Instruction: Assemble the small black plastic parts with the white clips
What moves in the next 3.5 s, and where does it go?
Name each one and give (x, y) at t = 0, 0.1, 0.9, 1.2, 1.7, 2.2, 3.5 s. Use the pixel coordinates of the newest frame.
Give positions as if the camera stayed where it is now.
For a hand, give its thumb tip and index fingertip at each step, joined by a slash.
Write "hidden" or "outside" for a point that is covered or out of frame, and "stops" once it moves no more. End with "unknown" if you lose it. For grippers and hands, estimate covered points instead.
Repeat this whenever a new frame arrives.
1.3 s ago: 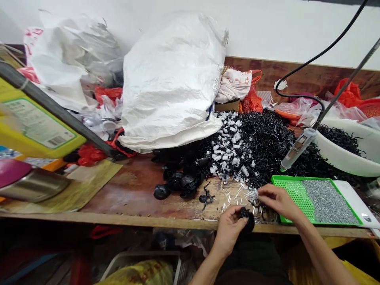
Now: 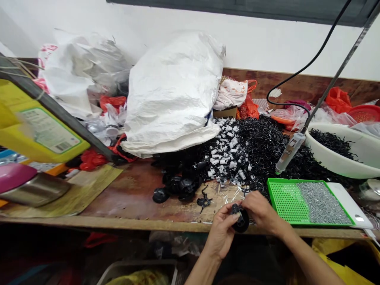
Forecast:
round black plastic shell: (240, 220) (240, 223) (244, 219) (244, 223) (243, 228) (236, 224) (236, 226)
left hand: (240, 214)/(238, 204) (240, 216)/(239, 206) (247, 214)/(243, 207) (247, 222)/(244, 212) (248, 237)/(250, 226) (239, 218)/(237, 209) (241, 221)/(237, 211)
right hand: (247, 201)/(244, 208) (246, 212)/(241, 219) (245, 205)/(247, 207) (246, 212)/(244, 213) (245, 224)/(251, 221) (250, 185)/(249, 181) (265, 176)/(259, 176)

